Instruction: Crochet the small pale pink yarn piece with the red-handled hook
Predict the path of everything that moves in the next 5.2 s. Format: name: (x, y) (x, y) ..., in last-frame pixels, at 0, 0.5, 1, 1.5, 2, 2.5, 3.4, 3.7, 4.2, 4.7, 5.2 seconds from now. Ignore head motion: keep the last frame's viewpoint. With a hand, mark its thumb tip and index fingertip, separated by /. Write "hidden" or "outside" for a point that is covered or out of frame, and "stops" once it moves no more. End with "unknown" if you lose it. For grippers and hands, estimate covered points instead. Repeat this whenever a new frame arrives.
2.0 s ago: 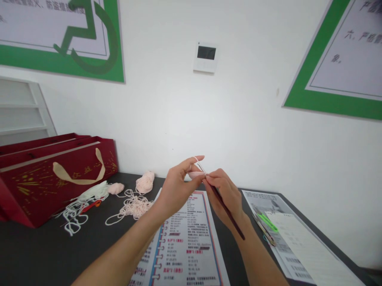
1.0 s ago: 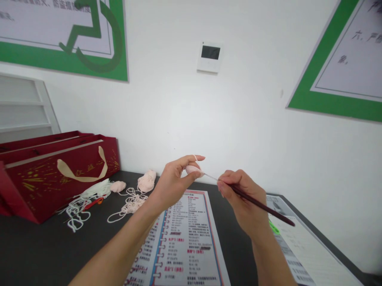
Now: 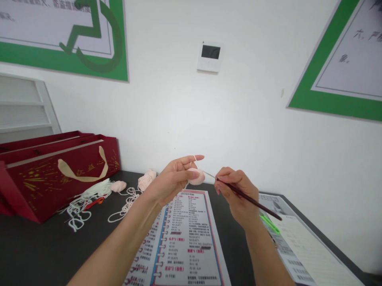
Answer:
red-handled crochet hook: (241, 193) (245, 192) (245, 192) (248, 189) (242, 199) (218, 203) (245, 193) (233, 191) (235, 191) (244, 192) (244, 189)
small pale pink crochet piece: (196, 176) (194, 184) (192, 184) (196, 173) (195, 172) (201, 174) (194, 169) (199, 173) (197, 175) (192, 180) (195, 171)
left hand: (202, 172)/(204, 156) (200, 181)/(208, 166) (197, 181)/(208, 167) (208, 173)/(205, 156) (203, 170)/(204, 157) (210, 173)/(208, 159) (203, 169)/(205, 156) (211, 174)/(208, 154) (202, 171)/(205, 158) (197, 177)/(205, 166) (206, 171)/(205, 158)
right hand: (216, 183)/(221, 185) (219, 186)/(224, 188) (221, 187)/(226, 189) (222, 179)/(228, 184) (215, 180)/(218, 187) (207, 183)/(202, 186) (219, 181)/(223, 186) (212, 178)/(214, 181) (215, 180)/(218, 182) (219, 185)/(224, 187) (220, 178)/(225, 183)

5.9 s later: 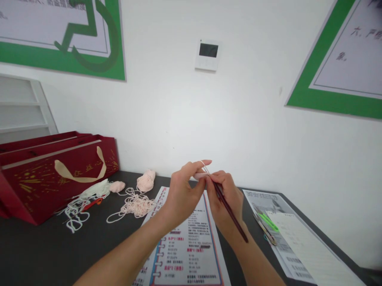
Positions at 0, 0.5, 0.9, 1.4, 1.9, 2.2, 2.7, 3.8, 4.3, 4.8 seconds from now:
red-handled crochet hook: (226, 205) (220, 204) (235, 204) (237, 204) (239, 195) (227, 179) (231, 190) (245, 189) (235, 202) (212, 201)
small pale pink crochet piece: (201, 176) (200, 175) (192, 168) (192, 169) (190, 168) (198, 174) (198, 176) (194, 171) (199, 174) (195, 171)
left hand: (205, 175)/(209, 162) (209, 172)/(209, 161) (201, 167)/(200, 154) (200, 168)/(203, 161) (197, 167)/(201, 157) (206, 173)/(207, 154) (202, 171)/(204, 156) (204, 169)/(204, 157) (202, 173)/(207, 161) (205, 170)/(202, 156)
right hand: (210, 180)/(210, 185) (206, 184)/(201, 186) (212, 180)/(213, 185) (213, 184)/(215, 190) (215, 178)/(219, 186) (214, 171)/(220, 180) (211, 179)/(214, 181) (219, 176)/(223, 182) (211, 179)/(213, 184) (204, 181)/(200, 185)

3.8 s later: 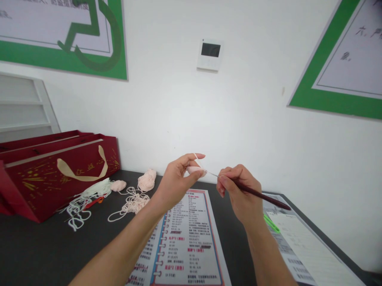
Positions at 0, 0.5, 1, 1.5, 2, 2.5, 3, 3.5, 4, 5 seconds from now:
red-handled crochet hook: (247, 189) (237, 202) (214, 201) (241, 187) (233, 188) (237, 193) (243, 183) (248, 189) (242, 206) (246, 197)
right hand: (221, 176)/(225, 182) (213, 179)/(215, 184) (206, 181)/(202, 185) (218, 176)/(221, 184) (213, 176)/(216, 181) (216, 182)/(220, 184) (225, 178)/(231, 183) (224, 177)/(228, 183) (215, 181)/(219, 188) (218, 178)/(221, 186)

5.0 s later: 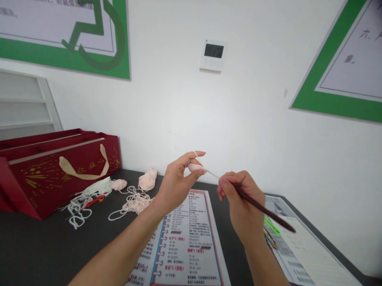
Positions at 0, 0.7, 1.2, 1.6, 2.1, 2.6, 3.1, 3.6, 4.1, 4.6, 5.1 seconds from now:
red-handled crochet hook: (248, 199) (222, 206) (247, 192) (246, 186) (251, 196) (228, 205) (227, 215) (236, 197) (241, 194) (249, 187) (255, 194)
small pale pink crochet piece: (196, 168) (204, 174) (196, 177) (199, 174) (198, 169) (202, 175) (193, 167) (203, 174) (198, 173) (200, 178) (200, 172)
left hand: (204, 168)/(204, 154) (214, 175)/(213, 158) (201, 172)/(206, 160) (207, 174)/(209, 159) (208, 170)/(207, 155) (214, 177)/(213, 159) (203, 166)/(202, 150) (215, 175)/(212, 155) (203, 171)/(206, 155) (206, 177)/(210, 162) (211, 171)/(209, 157)
right hand: (221, 179)/(223, 187) (211, 184)/(211, 187) (222, 184)/(227, 185) (227, 179)/(232, 184) (225, 179)/(228, 185) (212, 184)/(211, 189) (210, 187)/(209, 195) (216, 178)/(218, 183) (218, 183)/(222, 184) (229, 180)/(236, 185) (228, 179)/(232, 185)

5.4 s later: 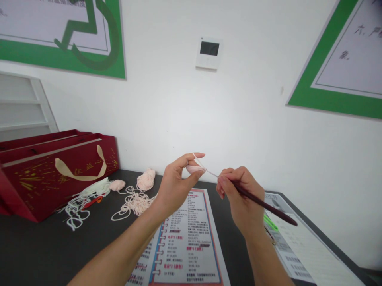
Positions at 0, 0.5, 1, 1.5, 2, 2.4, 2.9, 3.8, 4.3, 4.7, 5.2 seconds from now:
red-handled crochet hook: (249, 195) (231, 203) (224, 202) (225, 203) (245, 194) (244, 204) (218, 204) (245, 191) (240, 181) (247, 188) (240, 201)
small pale pink crochet piece: (195, 169) (201, 175) (201, 175) (201, 177) (194, 169) (194, 168) (203, 174) (193, 182) (197, 180) (195, 172) (193, 169)
left hand: (205, 169)/(205, 156) (207, 175)/(212, 159) (210, 172)/(208, 157) (210, 174)/(207, 157) (200, 167)/(199, 156) (198, 166)/(200, 161) (212, 173)/(207, 155) (198, 176)/(206, 164) (202, 176)/(206, 163) (204, 170)/(203, 155) (200, 167)/(202, 155)
right hand: (221, 177)/(226, 185) (211, 180)/(213, 184) (208, 182)/(204, 189) (207, 184)/(206, 187) (218, 176)/(221, 185) (215, 184)/(219, 189) (207, 182)/(208, 186) (221, 186)/(227, 187) (225, 178)/(231, 182) (222, 176)/(227, 182) (214, 180)/(217, 186)

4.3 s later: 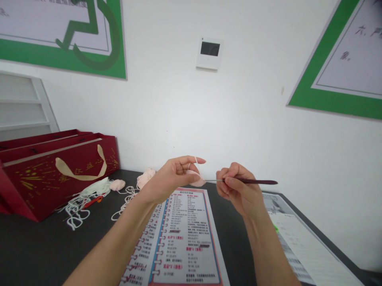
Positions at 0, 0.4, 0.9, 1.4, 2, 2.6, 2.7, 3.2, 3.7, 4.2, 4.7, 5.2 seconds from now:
red-handled crochet hook: (241, 181) (248, 188) (240, 201) (235, 202) (215, 202) (239, 209) (241, 206) (234, 187) (236, 187) (246, 191) (242, 182) (246, 190)
small pale pink crochet piece: (197, 180) (195, 172) (193, 169) (194, 170) (196, 170) (191, 168) (192, 168) (199, 174) (199, 175) (193, 181) (195, 176) (194, 171)
left hand: (202, 176)/(206, 163) (205, 170)/(203, 155) (200, 168)/(202, 155) (200, 169)/(203, 156) (207, 170)/(205, 156) (199, 167)/(201, 155) (199, 168)/(202, 155) (210, 175)/(210, 158) (204, 170)/(206, 158) (197, 175)/(204, 165) (203, 175)/(205, 165) (204, 170)/(205, 161)
right hand: (225, 178)/(232, 182) (222, 176)/(228, 182) (214, 180)/(217, 187) (210, 180)/(212, 185) (205, 182)/(201, 184) (212, 187)/(215, 191) (213, 188)/(216, 193) (213, 177)/(218, 181) (215, 179)/(220, 180) (221, 185)/(226, 187) (224, 177)/(230, 181) (220, 177)/(224, 182)

